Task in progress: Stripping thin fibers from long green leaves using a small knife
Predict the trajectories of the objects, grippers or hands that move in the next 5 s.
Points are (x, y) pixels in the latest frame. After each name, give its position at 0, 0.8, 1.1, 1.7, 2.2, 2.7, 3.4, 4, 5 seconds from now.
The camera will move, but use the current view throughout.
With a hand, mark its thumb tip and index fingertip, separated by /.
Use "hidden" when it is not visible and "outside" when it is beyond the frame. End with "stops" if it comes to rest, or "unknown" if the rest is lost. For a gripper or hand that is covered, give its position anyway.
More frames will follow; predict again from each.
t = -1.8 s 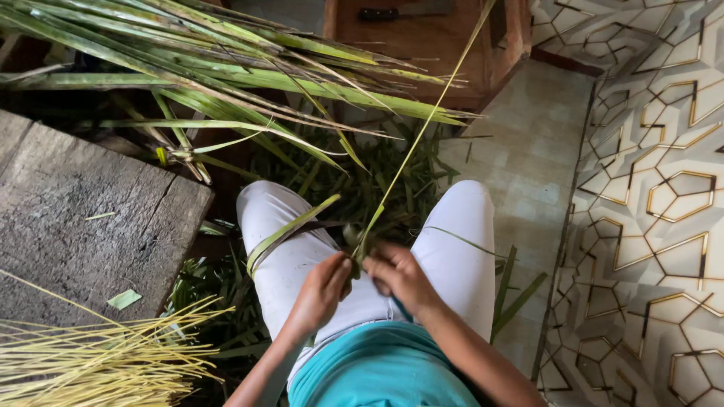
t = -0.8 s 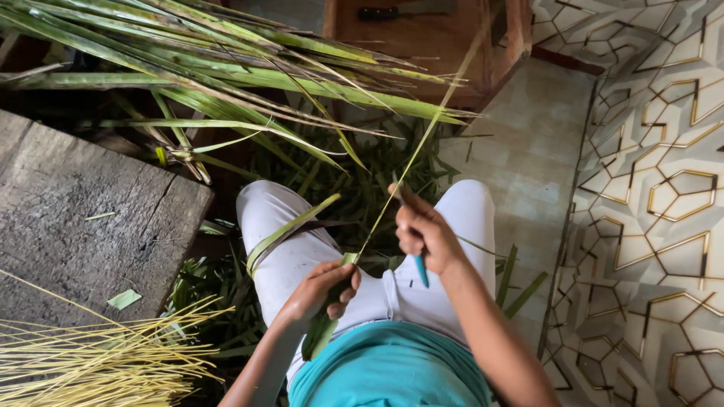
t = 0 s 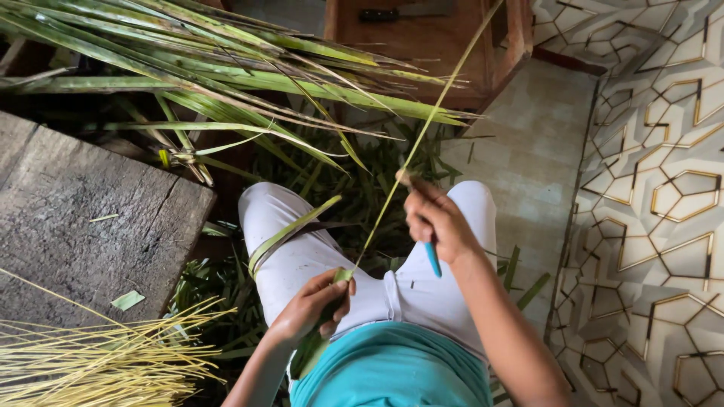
small knife with blue handle: (423, 226) (384, 272) (379, 275) (381, 276) (395, 271) (375, 285) (416, 235) (398, 250) (398, 251)
thin yellow-green leaf rib: (400, 177) (401, 174) (413, 173) (427, 173) (396, 155) (424, 160) (407, 151) (417, 157) (408, 141)
left hand: (342, 281)/(351, 292) (342, 278)/(346, 266) (346, 271)/(343, 250) (343, 276)/(343, 250) (351, 268)/(353, 263) (350, 270)/(360, 264) (342, 267)/(348, 276) (346, 264)/(354, 276) (344, 273)/(343, 273)
right hand: (414, 201)/(403, 177) (373, 261)/(366, 245) (368, 263)/(352, 242) (370, 260)/(355, 235) (382, 245)/(380, 262) (362, 283)/(345, 252) (407, 222)/(400, 198) (389, 233)/(375, 221) (387, 232)/(373, 211)

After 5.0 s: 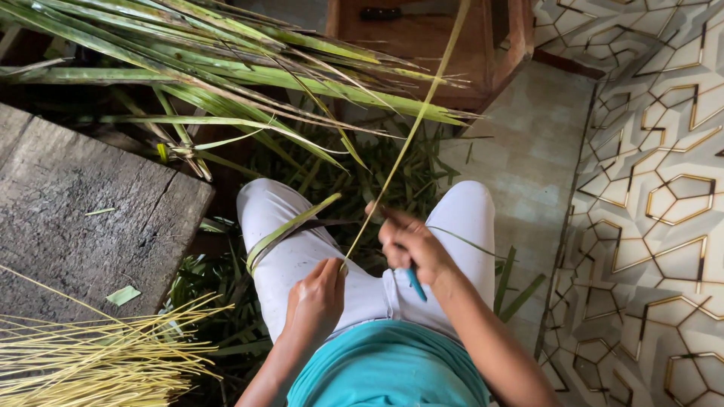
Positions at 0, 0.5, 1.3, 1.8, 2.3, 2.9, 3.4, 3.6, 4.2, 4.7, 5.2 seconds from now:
small knife with blue handle: (397, 250) (375, 277) (377, 277) (386, 266) (373, 277) (444, 222) (375, 274) (380, 268) (386, 280) (397, 256) (387, 239)
thin yellow-green leaf rib: (407, 139) (404, 131) (433, 132) (433, 135) (425, 127) (295, 142) (269, 294) (266, 321) (306, 297) (321, 329) (326, 317)
left hand: (342, 271)/(341, 271) (344, 265)/(352, 264) (342, 270)/(336, 265) (329, 274)/(323, 272) (345, 268)/(344, 255) (313, 260)/(311, 253) (347, 251)/(348, 248) (352, 270)/(345, 244) (349, 270)/(354, 258) (355, 281)/(367, 281) (345, 289)/(350, 278)
right hand: (386, 231)/(372, 209) (365, 272)/(351, 243) (366, 267)/(351, 243) (373, 256)/(374, 248) (362, 263)/(353, 245) (442, 189)/(429, 172) (368, 257)/(358, 242) (375, 256)/(362, 231) (377, 270)/(366, 234) (385, 244)/(402, 193) (380, 222)/(370, 208)

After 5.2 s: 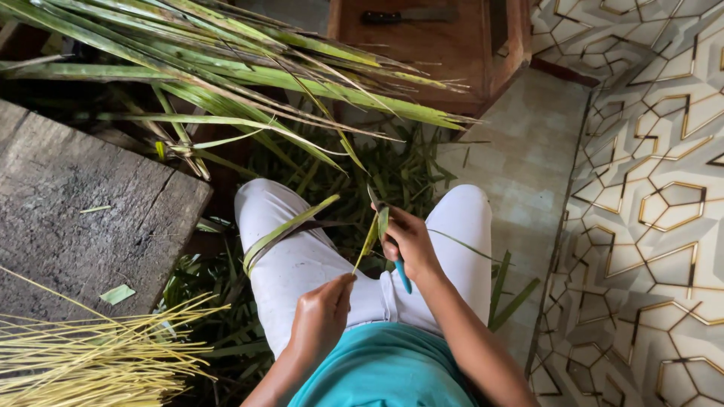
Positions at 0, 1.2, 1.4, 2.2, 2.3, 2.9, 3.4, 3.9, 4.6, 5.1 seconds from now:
small knife with blue handle: (389, 240) (402, 235) (380, 270) (386, 250) (399, 230) (381, 263) (409, 217) (380, 261) (380, 273) (403, 261)
thin yellow-green leaf rib: (328, 317) (318, 313) (324, 301) (330, 301) (333, 305) (330, 289) (322, 297) (321, 295) (316, 316) (310, 312)
left hand: (347, 289)/(352, 278) (344, 263)/(349, 262) (354, 251)/(358, 251) (355, 264)/(361, 258) (357, 272)/(362, 266) (359, 249)/(362, 243) (353, 268)/(358, 262) (351, 254)/(356, 247) (351, 261)/(356, 262) (346, 268)/(349, 262)
right hand: (383, 223)/(374, 208) (395, 210)/(393, 201) (366, 253)/(363, 230) (373, 239)/(386, 195) (387, 223)/(399, 184) (370, 244)/(362, 226) (403, 198)/(400, 185) (370, 241)/(359, 225) (368, 250)/(362, 255) (389, 236)/(387, 237)

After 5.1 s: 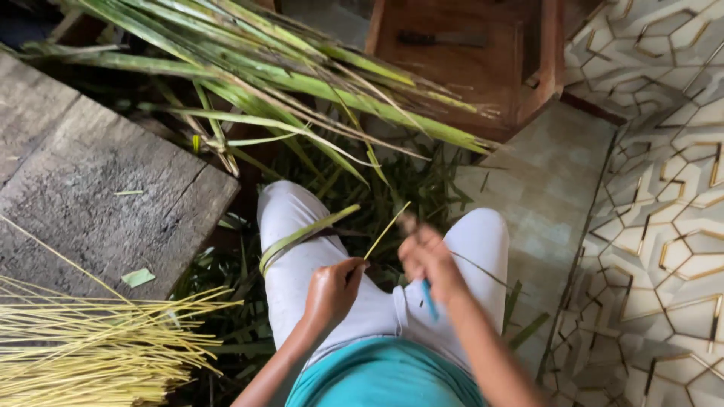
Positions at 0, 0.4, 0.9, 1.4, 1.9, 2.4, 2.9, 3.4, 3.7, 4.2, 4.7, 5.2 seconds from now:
small knife with blue handle: (419, 269) (439, 247) (426, 248) (419, 266) (408, 263) (405, 267) (407, 260) (414, 238) (435, 244) (454, 242) (476, 245) (463, 235)
thin yellow-green leaf rib: (322, 311) (303, 323) (225, 366) (53, 358) hidden hidden hidden hidden hidden hidden hidden hidden
long green leaf with brown tip: (251, 85) (251, 85) (251, 85) (251, 85) (251, 85) (251, 85) (252, 85) (314, 130) (343, 148) (377, 172) (402, 196) (400, 210)
left hand: (361, 271)/(365, 266) (355, 281)/(361, 275) (351, 274)/(354, 275) (231, 289)/(239, 274) (237, 287)/(241, 275) (330, 147)/(332, 143) (309, 116)/(312, 115) (387, 170)/(393, 169) (412, 192)/(413, 194) (394, 186)/(389, 178) (374, 195)/(368, 180) (365, 208)/(357, 199)
right hand: (407, 243)/(405, 245) (430, 222)/(426, 220) (423, 229)/(412, 212) (415, 244)/(405, 230) (402, 240)/(394, 226) (402, 245)/(393, 233) (404, 239)/(396, 226) (416, 210)/(416, 202) (445, 220)/(447, 211) (471, 216)/(473, 201) (493, 214)/(499, 200) (480, 205)/(481, 192)

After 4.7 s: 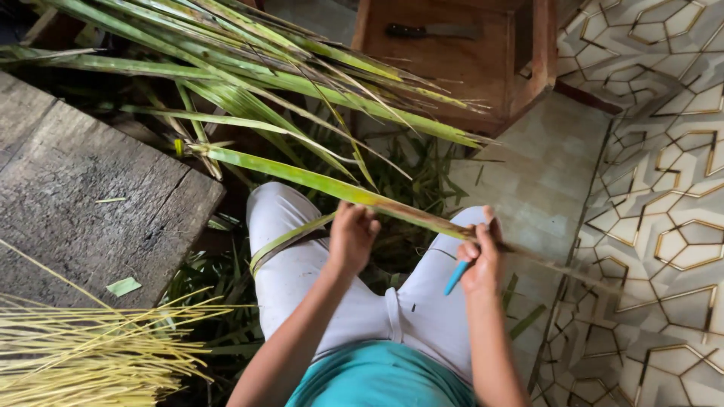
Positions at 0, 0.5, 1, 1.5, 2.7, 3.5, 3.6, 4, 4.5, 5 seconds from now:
small knife with blue handle: (468, 253) (456, 244) (430, 234) (442, 214) (390, 289) (413, 260) (403, 269) (416, 251) (394, 258) (384, 261)
long green leaf with brown tip: (390, 207) (389, 222) (427, 220) (454, 188) (455, 138) (415, 158) (417, 148) (428, 160) (407, 170) (397, 176)
left hand: (363, 205)/(357, 189) (354, 220)/(346, 209) (298, 263)/(292, 236) (336, 280)/(340, 265) (364, 265)/(367, 273) (361, 293)/(365, 298) (357, 284)/(358, 290) (346, 291)/(345, 298) (344, 270)/(347, 273) (344, 272)/(347, 263)
right hand: (485, 222)/(492, 207) (472, 213)/(473, 199) (429, 212)/(431, 197) (444, 184)/(442, 182) (380, 273)/(367, 259) (405, 237)/(398, 213) (394, 248)/(388, 228) (413, 223)/(409, 201) (389, 228)/(386, 230) (376, 235)/(379, 210)

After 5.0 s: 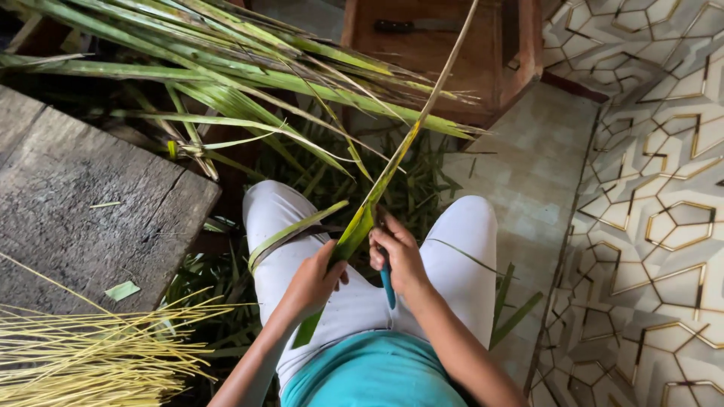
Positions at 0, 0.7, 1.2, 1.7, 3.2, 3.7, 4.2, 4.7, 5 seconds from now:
small knife with blue handle: (381, 256) (385, 260) (382, 261) (386, 247) (394, 242) (406, 244) (420, 233) (390, 262) (417, 241)
long green leaf with brown tip: (390, 170) (373, 211) (359, 257) (340, 286) (337, 301) (328, 300) (334, 295) (325, 307) (329, 295)
left hand: (342, 268)/(345, 258) (348, 269)/(357, 251) (368, 272)/(368, 246) (343, 289)/(350, 270) (350, 286)/(355, 288) (352, 270)/(350, 258) (347, 247)/(352, 242) (360, 255)/(364, 241) (336, 279)/(342, 276)
right hand: (373, 230)/(375, 206) (378, 237)/(378, 212) (376, 238)/(375, 216) (382, 226)/(375, 203) (388, 225)/(384, 198) (403, 216)/(410, 197) (420, 206)/(432, 200) (385, 243)/(377, 215) (414, 219)/(408, 193)

